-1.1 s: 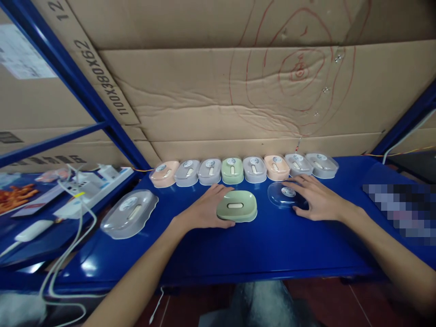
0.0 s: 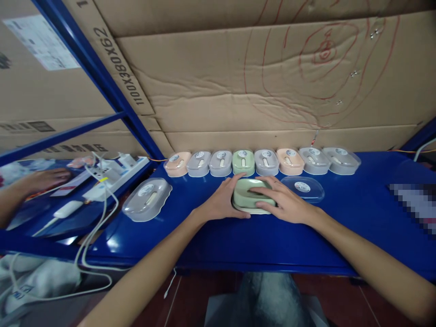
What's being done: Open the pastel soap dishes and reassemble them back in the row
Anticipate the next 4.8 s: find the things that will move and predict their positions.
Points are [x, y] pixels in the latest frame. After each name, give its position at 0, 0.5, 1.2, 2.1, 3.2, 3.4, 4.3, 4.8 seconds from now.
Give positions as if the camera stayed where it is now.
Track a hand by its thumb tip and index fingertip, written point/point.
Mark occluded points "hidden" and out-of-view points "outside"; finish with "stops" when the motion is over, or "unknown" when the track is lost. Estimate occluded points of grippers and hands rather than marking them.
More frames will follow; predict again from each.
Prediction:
green soap dish shell: [252, 193] [281, 162] [259, 181] [252, 194] [256, 197] stops
clear lid with sticker: [302, 189] [302, 189] [302, 189] [302, 189] [302, 189] [296, 188] [260, 191] [256, 193]
left hand: [252, 219]/[249, 173] [251, 217]/[248, 173] [253, 217]/[249, 174] [254, 213]/[251, 178] [253, 216]/[251, 181] [253, 216]/[250, 181] [259, 216]/[254, 175] [260, 214]/[253, 173]
right hand: [257, 205]/[248, 190] [293, 156]/[277, 157] [264, 195]/[257, 178] [256, 213]/[247, 191] [275, 189]/[271, 176] [289, 192]/[285, 177] [256, 204]/[254, 179] [251, 209]/[249, 183]

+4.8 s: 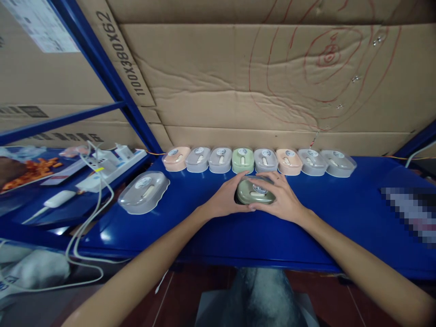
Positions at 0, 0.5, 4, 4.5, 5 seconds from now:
clear lid with sticker: [257, 189] [257, 188] [259, 190] [259, 189] [247, 189]
cream soap dish base: hidden hidden [259, 196] [258, 195] [248, 195]
left hand: [257, 211]/[252, 171] [257, 211]/[252, 172] [256, 212]/[254, 176] [255, 213]/[253, 174] [244, 211]/[245, 186]

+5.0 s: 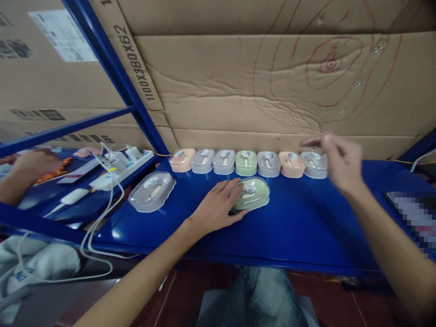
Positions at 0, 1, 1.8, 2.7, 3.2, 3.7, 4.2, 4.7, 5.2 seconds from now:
green soap dish shell: [251, 195] [183, 194] [181, 189] [182, 189] [178, 190] stops
clear lid with sticker: [250, 191] [182, 190] [180, 184] [180, 185] [177, 186] stops
cream soap dish base: [251, 196] [183, 195] [181, 190] stops
grey soap dish shell: [345, 169] [345, 169] [339, 167] [351, 173] [288, 181] [267, 198] stops
clear lid with sticker: [345, 164] [345, 164] [340, 162] [352, 168] [289, 174] [267, 189] [273, 190] [326, 183] [310, 188]
left hand: [247, 212]/[248, 188] [188, 203]/[173, 191] [186, 195]/[168, 180] [190, 193]/[175, 173] [263, 197]/[262, 167] [267, 215]/[271, 179] [268, 215]/[268, 176] stops
right hand: [319, 145]/[303, 147] [320, 157]/[315, 157] [345, 163]/[349, 161] [337, 170]/[373, 165] [296, 190]/[293, 167] [273, 212]/[265, 182] [268, 213]/[264, 182] [319, 196]/[317, 172] [313, 202]/[303, 179]

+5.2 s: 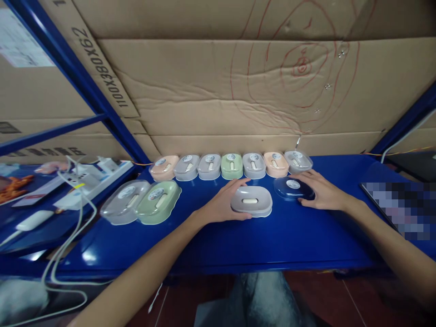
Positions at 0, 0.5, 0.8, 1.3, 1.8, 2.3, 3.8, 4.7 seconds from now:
grey soap dish shell: [251, 201] [251, 201] [250, 202] [252, 198] [257, 182] [266, 168] [253, 197] [252, 200]
left hand: [252, 219]/[252, 181] [250, 223]/[252, 183] [248, 221]/[253, 191] [250, 220]/[250, 183] [252, 220]/[241, 170] [251, 220]/[243, 170] [249, 219]/[248, 173] [249, 222]/[249, 175]
right hand: [299, 199]/[287, 178] [261, 214]/[247, 182] [250, 220]/[240, 184] [249, 213]/[243, 182] [256, 186]/[254, 174] [277, 159]/[262, 156] [254, 213]/[247, 190] [254, 217]/[245, 194]

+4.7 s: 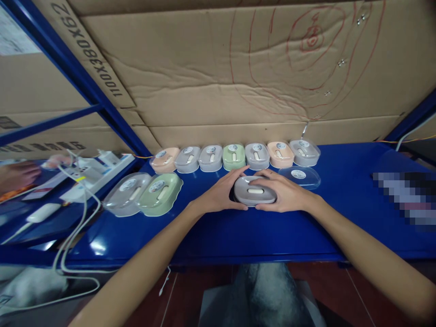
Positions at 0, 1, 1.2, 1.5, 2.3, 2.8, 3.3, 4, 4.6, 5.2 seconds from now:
grey soap dish shell: [255, 192] [253, 188] [253, 188] [253, 188] [253, 188] [253, 188] [255, 188] [247, 195] [193, 195] [190, 193]
clear lid with sticker: [300, 177] [294, 178] [293, 179] [289, 160] [255, 182] [255, 184] [255, 183] [245, 190] [191, 190] [188, 188]
cream soap dish base: [255, 193] [255, 193] [255, 193] [255, 193] [255, 193] [255, 193] [254, 189] [247, 195] [194, 194] hidden
left hand: [252, 213]/[252, 166] [251, 209]/[248, 168] [250, 207]/[246, 166] [254, 208]/[246, 166] [257, 210]/[246, 163] [257, 208]/[248, 166] [256, 206]/[258, 172] [240, 214]/[250, 187] [200, 207]/[197, 185] [199, 206]/[194, 183]
right hand: [257, 208]/[248, 185] [292, 192]/[290, 174] [293, 192]/[291, 174] [278, 174]/[277, 157] [250, 201]/[247, 177] [250, 201]/[247, 177] [252, 202]/[255, 173] [265, 175]/[260, 164] [263, 176]/[257, 167] [263, 176]/[257, 169]

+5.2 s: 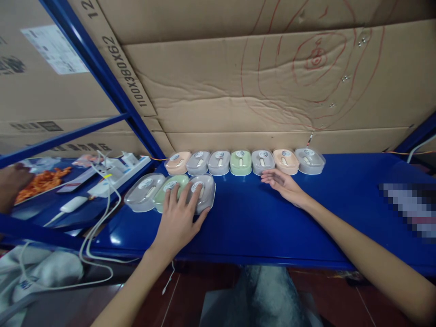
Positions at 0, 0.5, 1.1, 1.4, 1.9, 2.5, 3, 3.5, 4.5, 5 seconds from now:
grey soap dish: [310, 162] [310, 162] [310, 162] [308, 161] [319, 163] [282, 178] [270, 195] stops
clear lid with sticker: [309, 155] [309, 155] [309, 155] [308, 156] [319, 159] [281, 172] [269, 189] [268, 190] [318, 148] [322, 163]
left hand: [207, 206]/[203, 185] [204, 206]/[203, 184] [204, 206]/[201, 185] [205, 206]/[202, 184] [221, 203]/[216, 178] [274, 189]/[264, 157] [272, 212]/[272, 177] [270, 211]/[270, 176] [269, 213]/[263, 171] [268, 212]/[265, 176]
right hand: [267, 182]/[262, 175] [268, 182]/[263, 174] [285, 164]/[285, 162] [302, 162]/[307, 156] [311, 168]/[330, 157] [286, 188]/[281, 166] [279, 209]/[264, 182] [276, 210]/[264, 183] [305, 155]/[321, 141] [310, 165]/[331, 160]

